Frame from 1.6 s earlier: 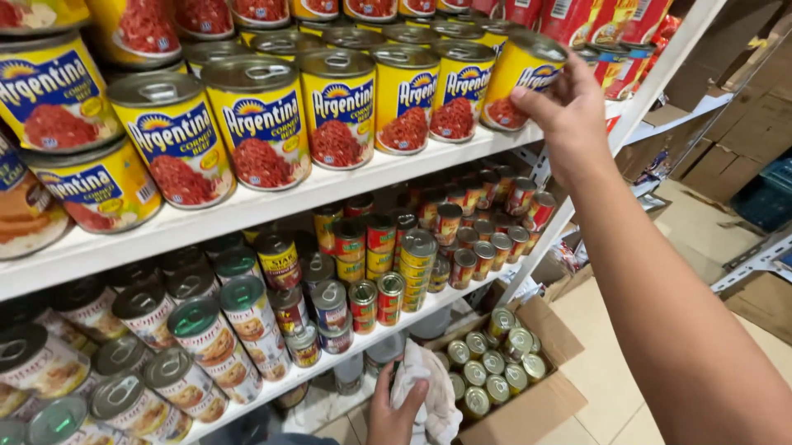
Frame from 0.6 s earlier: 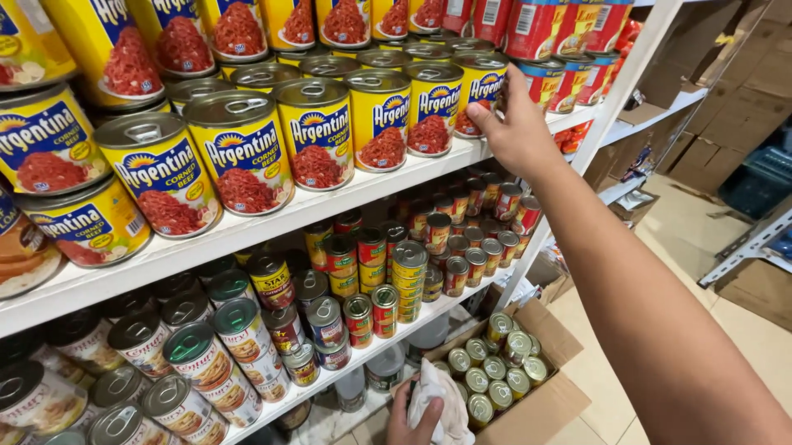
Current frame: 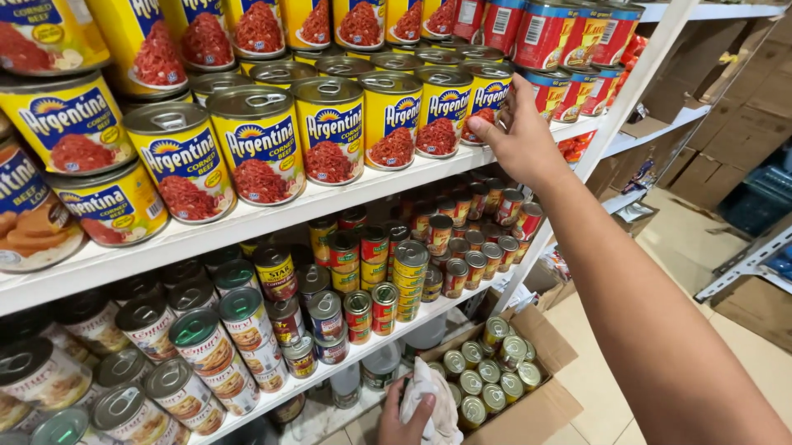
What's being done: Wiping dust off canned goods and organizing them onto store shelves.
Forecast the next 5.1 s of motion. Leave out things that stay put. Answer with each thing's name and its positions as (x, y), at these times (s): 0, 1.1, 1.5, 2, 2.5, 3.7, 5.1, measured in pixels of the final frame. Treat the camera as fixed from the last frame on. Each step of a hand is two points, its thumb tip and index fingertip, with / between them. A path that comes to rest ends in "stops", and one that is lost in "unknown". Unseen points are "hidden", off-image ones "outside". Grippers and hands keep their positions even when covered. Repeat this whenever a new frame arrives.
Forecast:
yellow Argentina corned beef can: (512, 351) (512, 351) (526, 340) (528, 347) (542, 380) (542, 388) (556, 392)
white cloth with dark green scouring pad: (431, 403) (455, 429) (446, 431) (484, 415) (512, 407) (500, 395) (500, 421)
left hand: (429, 402)/(416, 376) (449, 386)/(434, 390) (440, 387)/(419, 398) (455, 379)/(458, 374) (528, 419)/(527, 390) (503, 405)/(508, 386) (498, 411)/(503, 395)
right hand: (476, 124)/(506, 74) (531, 420)/(543, 420) (511, 363)/(542, 347) (501, 379)/(528, 356) (501, 414)/(524, 369) (493, 428)/(506, 381) (498, 432)/(521, 382)

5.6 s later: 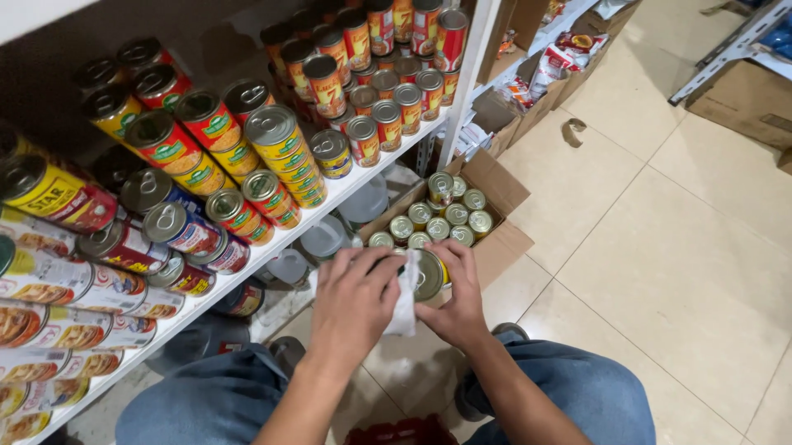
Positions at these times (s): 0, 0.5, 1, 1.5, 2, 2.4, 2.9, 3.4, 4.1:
yellow Argentina corned beef can: (427, 273) (447, 257) (454, 245) (444, 260) (439, 263) (435, 266) (443, 282) hidden hidden
white cloth with dark green scouring pad: (398, 294) (414, 270) (432, 277) (422, 277) (444, 278) (409, 268) (419, 260) (444, 269) (442, 260)
left hand: (394, 279)/(401, 257) (395, 253)/(386, 222) (414, 265)/(401, 237) (401, 270)/(398, 239) (444, 295)/(413, 254) (385, 263)/(397, 246) (398, 258)/(397, 235) (437, 283)/(425, 238) (435, 276)/(426, 230)
right hand: (408, 301)/(426, 246) (425, 282)/(443, 235) (461, 266)/(466, 244) (444, 277)/(448, 243) (433, 283)/(441, 244) (433, 285)/(425, 252) (424, 298)/(427, 266) (463, 266)/(425, 252) (496, 250)/(437, 246)

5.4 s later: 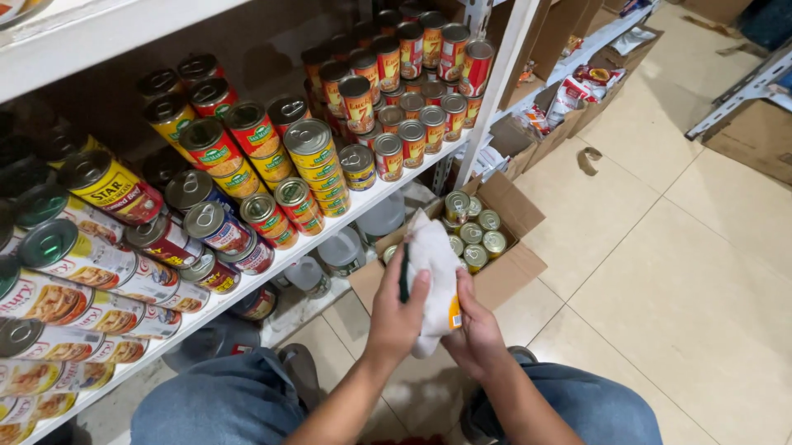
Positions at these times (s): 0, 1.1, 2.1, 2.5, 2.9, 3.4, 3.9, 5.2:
yellow Argentina corned beef can: (452, 309) (462, 308) (438, 305) (429, 304) (451, 273) (450, 278) (442, 300) (478, 267)
white cloth with dark green scouring pad: (431, 278) (440, 279) (442, 280) (407, 277) (425, 282) (423, 283) (419, 284) (445, 329)
left hand: (425, 277)/(412, 242) (431, 280)/(418, 245) (465, 300)/(424, 255) (399, 245)/(392, 238) (443, 280)/(408, 250) (440, 281)/(411, 247) (418, 269)/(412, 251) (435, 285)/(447, 301)
right hand: (463, 285)/(449, 264) (499, 272)/(447, 258) (501, 278)/(466, 255) (472, 293)/(446, 270) (474, 279)/(464, 250) (450, 288)/(454, 270) (461, 294)/(435, 276) (499, 270)/(480, 252)

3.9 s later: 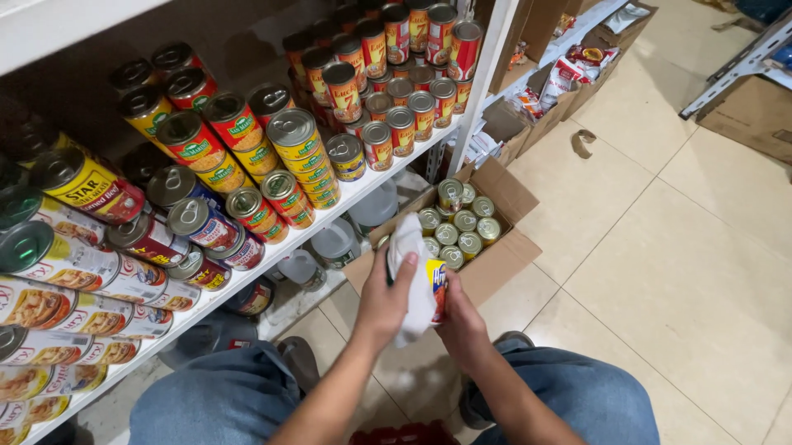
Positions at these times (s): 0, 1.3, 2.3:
yellow Argentina corned beef can: (434, 290) (471, 256) (481, 208)
white cloth with dark green scouring pad: (411, 274) (438, 319) (442, 306)
left hand: (410, 260)/(403, 241) (426, 276)/(439, 291) (419, 292)/(427, 297)
right hand: (453, 284)/(427, 266) (492, 259)/(473, 241) (478, 223)/(506, 181)

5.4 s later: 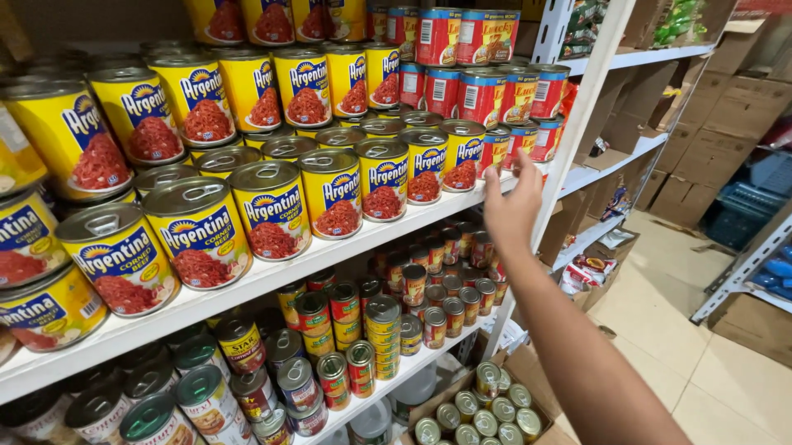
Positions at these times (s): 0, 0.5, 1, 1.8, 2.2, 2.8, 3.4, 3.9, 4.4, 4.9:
yellow Argentina corned beef can: (488, 378) (488, 378) (488, 378) (488, 378) (488, 378) outside outside outside outside hidden
right hand: (491, 169)/(518, 148) (484, 166)/(512, 147) (539, 265)/(542, 255) outside (495, 400)/(527, 389) outside outside outside outside outside

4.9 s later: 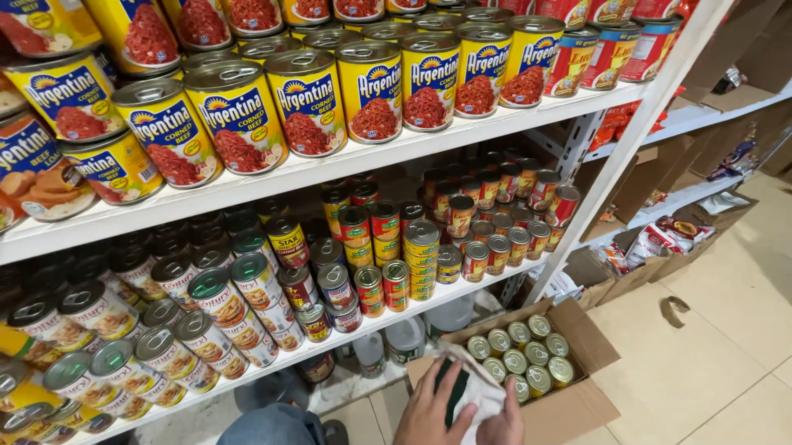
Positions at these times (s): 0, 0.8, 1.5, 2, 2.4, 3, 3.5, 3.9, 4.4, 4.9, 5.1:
yellow Argentina corned beef can: hidden hidden hidden (495, 411) hidden hidden hidden (488, 406) (488, 425) (488, 443) outside
white cloth with dark green scouring pad: (470, 389) (474, 385) (478, 380) (475, 382) (487, 380) (483, 380) (484, 374) (467, 386) (497, 384) (486, 384) (488, 403)
left hand: (472, 407)/(458, 361) (464, 376)/(461, 355) (474, 388)/(461, 357) (472, 384)/(461, 356) (485, 398)/(472, 355) (483, 400)/(469, 356) (494, 409)/(487, 364) (462, 377)/(456, 361) (492, 401)/(489, 357) (485, 402)/(481, 368) (484, 397)/(487, 386)
right hand: (513, 383)/(472, 368) (512, 399)/(488, 382) (510, 402)/(506, 383) (521, 394)/(486, 375) (525, 395)/(487, 379) (515, 393)/(488, 374) (513, 393)/(489, 378) (517, 394)/(479, 371) (537, 399)/(496, 373) (520, 401)/(486, 384) (523, 397)/(488, 379)

